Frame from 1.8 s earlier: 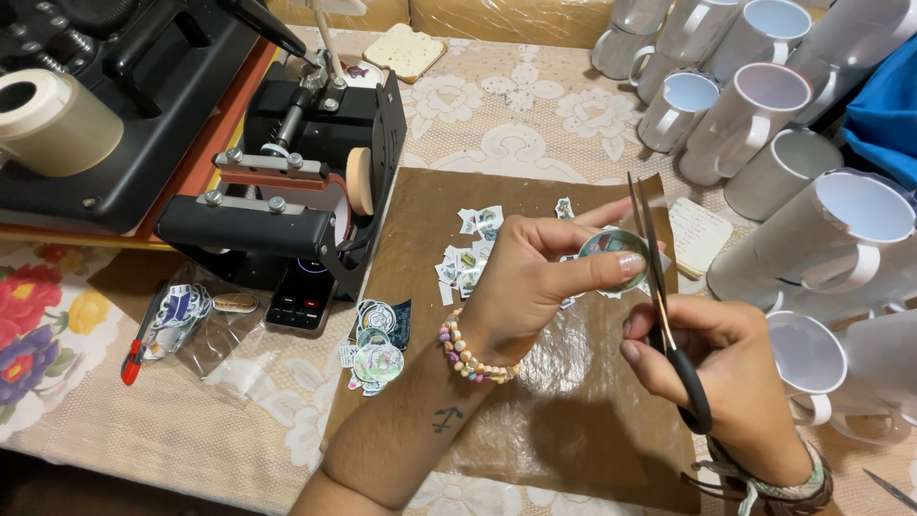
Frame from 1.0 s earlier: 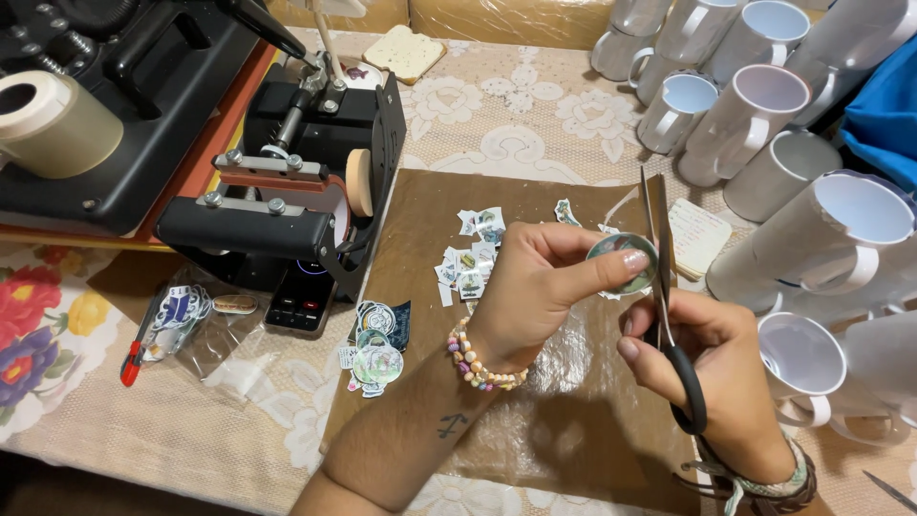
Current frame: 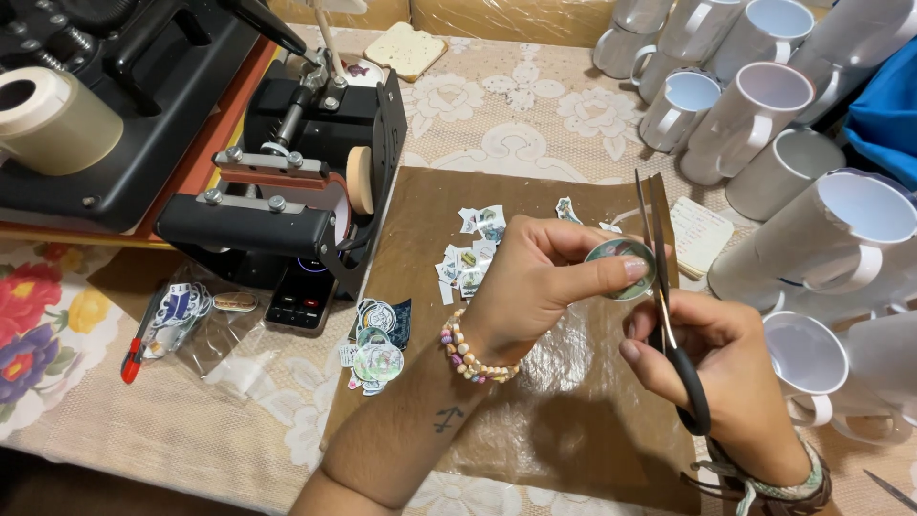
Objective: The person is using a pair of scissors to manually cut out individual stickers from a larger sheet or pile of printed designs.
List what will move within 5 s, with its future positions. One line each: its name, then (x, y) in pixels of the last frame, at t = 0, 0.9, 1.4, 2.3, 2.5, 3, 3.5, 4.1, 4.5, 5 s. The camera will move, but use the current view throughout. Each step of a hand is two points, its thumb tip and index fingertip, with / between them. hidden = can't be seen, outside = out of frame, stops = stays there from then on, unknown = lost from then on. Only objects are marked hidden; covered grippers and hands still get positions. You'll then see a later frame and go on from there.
black-handled scissors: (665, 321) (663, 323) (708, 307) (597, 507) (711, 380) (629, 323) (641, 329) (660, 326) (659, 319) (660, 316)
round teal sticker: (620, 268) (620, 276) (612, 257) (570, 345) (426, 338) (413, 345) (400, 351) stops
left hand: (642, 269)/(650, 261) (645, 278)/(643, 283) (634, 259)/(630, 269) (581, 361)/(572, 355) (439, 349)/(424, 342) (501, 379)/(510, 369) outside (509, 369)/(482, 320) (584, 297)/(581, 292) (627, 266)/(627, 248)
right hand: (621, 345)/(636, 347) (618, 348)/(635, 347) (652, 337)/(672, 334) outside (641, 405)/(662, 396) (601, 330)/(610, 314) (607, 338)/(620, 326) (621, 327)/(639, 302) (629, 326)/(660, 301) (632, 323)/(659, 304)

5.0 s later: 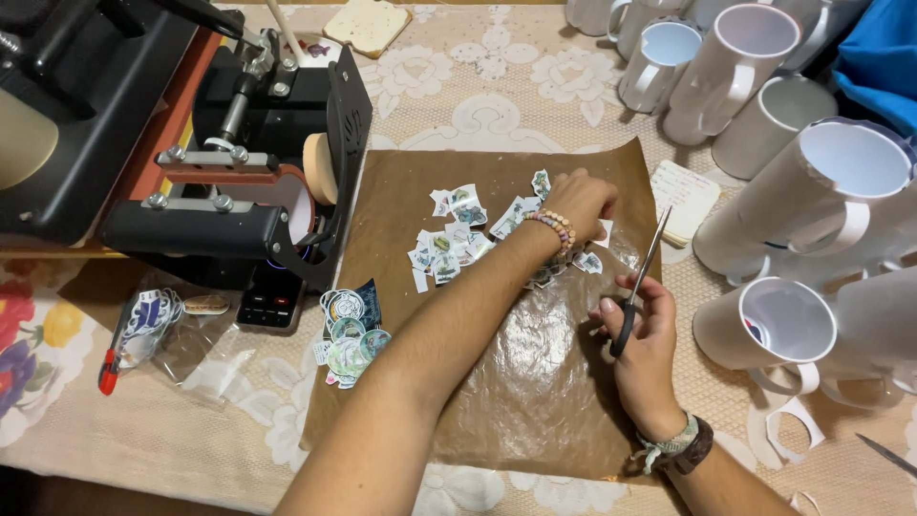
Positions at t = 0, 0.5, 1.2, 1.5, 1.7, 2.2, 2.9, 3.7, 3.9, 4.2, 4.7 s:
black-handled scissors: (635, 291) (633, 294) (649, 224) (641, 243) (635, 258) (603, 305) (579, 316) (578, 315) (575, 315) (575, 320) (581, 332)
small green sticker on white paper: (602, 231) (569, 245) (550, 250) (536, 252) (545, 255) (510, 244) (521, 255) (522, 257) (520, 258) (520, 259) (534, 280)
left hand: (609, 238)/(607, 219) (571, 251)/(568, 226) (549, 251)/(545, 254) (540, 245)/(533, 248) (551, 253)/(548, 238) (545, 249)/(533, 290) (555, 260)/(545, 293) (556, 261)/(545, 295) (554, 262)/(546, 294) (555, 266)/(547, 296) (560, 289)/(553, 300)
right hand: (605, 301)/(634, 278) (586, 300)/(614, 290) (589, 242)/(626, 234) (580, 262)/(622, 253) (571, 275)/(616, 267) (556, 337)/(569, 315) (531, 333)/(552, 337) (531, 329)/(546, 336) (530, 330)/(549, 339) (529, 333)/(552, 351) (541, 351)/(561, 358)

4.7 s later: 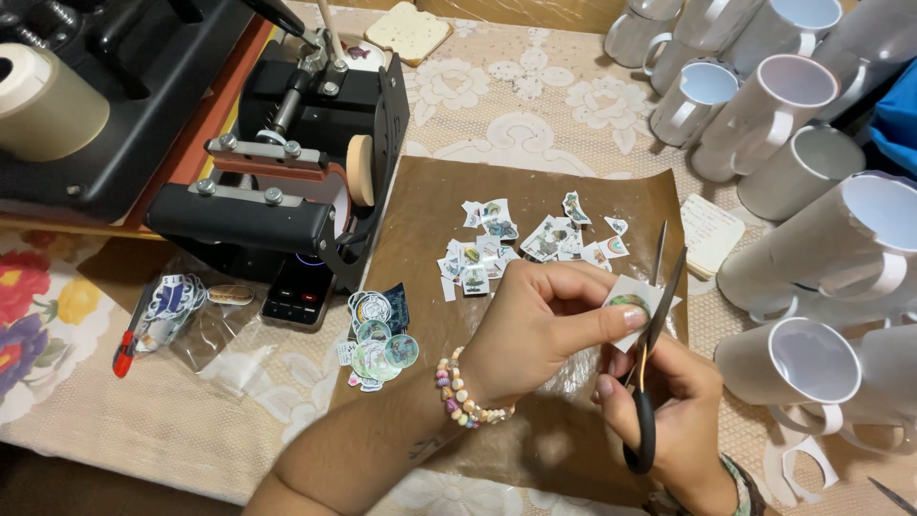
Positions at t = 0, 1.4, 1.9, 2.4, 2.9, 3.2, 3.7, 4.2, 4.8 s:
black-handled scissors: (642, 361) (641, 387) (641, 391) (646, 367) (651, 359) stops
small green sticker on white paper: (629, 308) (623, 332) (621, 339) (631, 316) (640, 311) (637, 311) (636, 313) (633, 312) (627, 309)
left hand: (637, 318)/(628, 328) (628, 348)/(619, 344) (628, 354)/(607, 353) (645, 332)/(645, 340) (650, 315)/(643, 336) (645, 317)/(652, 300) (644, 317)/(648, 316) (645, 317)/(652, 309) (638, 316)/(637, 319)
right hand: (600, 376)/(618, 384) (604, 405)/(625, 414) (611, 417)/(626, 426) (603, 385)/(623, 399) (606, 372)/(621, 373) (607, 370)/(618, 367) (607, 370)/(619, 365) (607, 371)/(624, 376) (606, 374)/(625, 380)

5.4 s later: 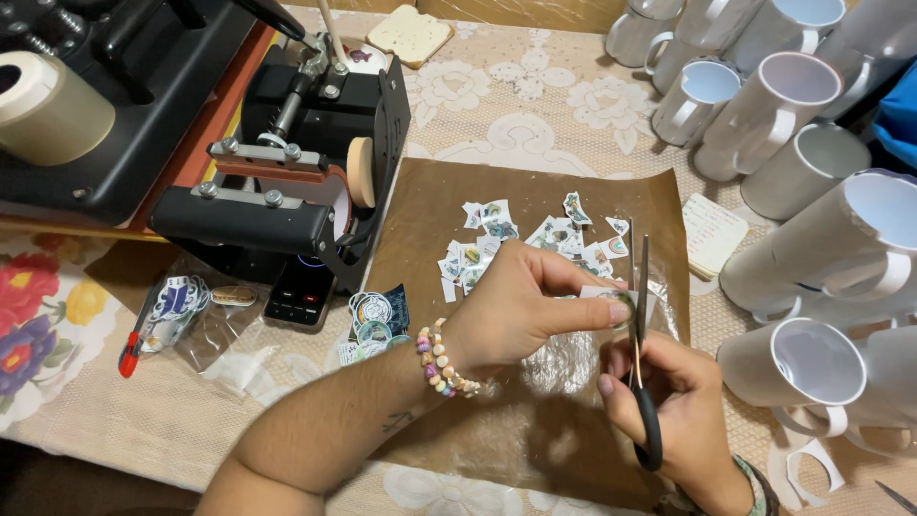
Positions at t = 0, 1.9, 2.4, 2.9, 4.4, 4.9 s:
black-handled scissors: (636, 358) (658, 343) (676, 353) (671, 337) stops
small green sticker on white paper: (616, 305) (632, 282) (670, 286) (662, 278) (662, 289) (656, 283)
right hand: (597, 376)/(614, 383) (619, 369)/(637, 373) (624, 369)/(650, 382) (622, 357)/(644, 367) stops

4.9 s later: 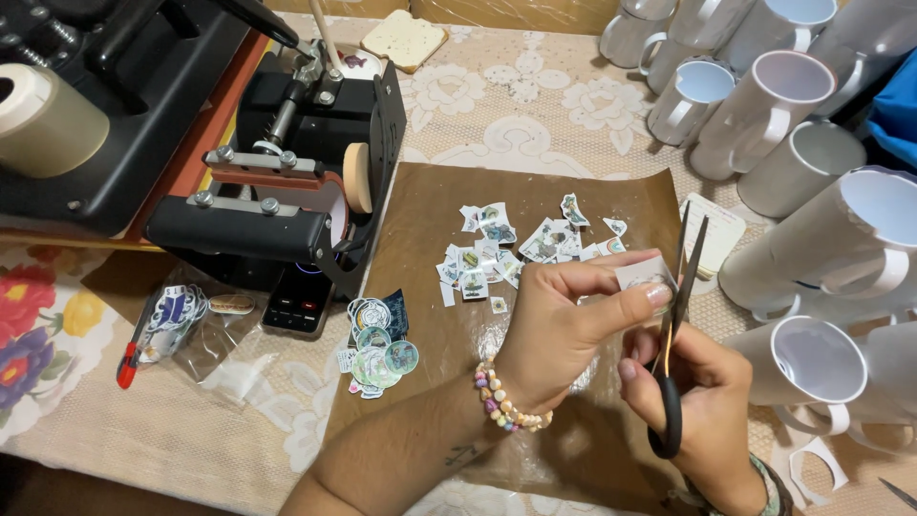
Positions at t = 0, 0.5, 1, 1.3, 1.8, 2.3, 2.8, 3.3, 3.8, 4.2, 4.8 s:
small green sticker on white paper: (649, 284) (645, 285) (646, 280) (643, 270) (654, 286) (652, 288) (644, 291) (628, 293) (638, 286) (645, 278) (654, 295)
left hand: (666, 294)/(646, 329) (654, 297)/(635, 316) (661, 297)/(655, 302) (651, 278)/(652, 296) (661, 294)/(655, 314) (655, 297)/(657, 288) (647, 305)/(646, 293) (634, 309)/(633, 297) (651, 306)/(644, 293) (655, 290)/(662, 287) (660, 304)/(659, 302)

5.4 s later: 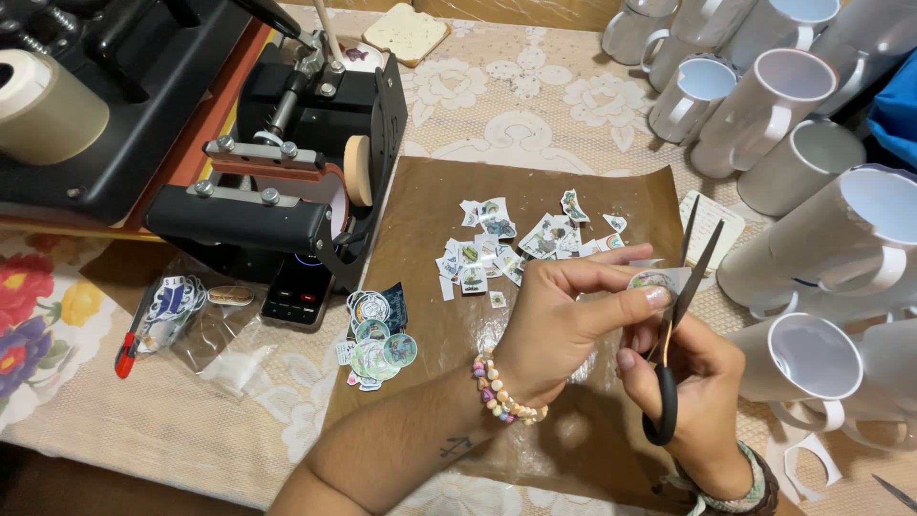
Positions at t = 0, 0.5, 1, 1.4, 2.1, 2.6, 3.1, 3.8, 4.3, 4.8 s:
black-handled scissors: (668, 333) (667, 337) (668, 343) (674, 350) (685, 366) (660, 340) (670, 340) (669, 344) (666, 345) (663, 349)
small green sticker on white paper: (652, 288) (646, 287) (640, 289) (635, 293) (633, 300) (642, 280) (652, 294) (648, 295) (643, 296) (635, 293)
left hand: (661, 296)/(659, 297) (654, 299)/(650, 291) (649, 300)/(641, 300) (646, 307)/(641, 298) (645, 318)/(652, 300) (653, 290)/(655, 287) (663, 302)/(662, 298) (657, 305)/(654, 302) (661, 308)/(652, 325) (648, 308)/(639, 303)
right hand: (621, 348)/(638, 355) (621, 356)/(643, 362) (627, 365)/(644, 370) (637, 375)/(651, 377) (650, 392)/(663, 395) (610, 362)/(632, 368) (621, 357)/(639, 363) (623, 363)/(646, 372) (622, 366)/(642, 373) (622, 372)/(638, 378)

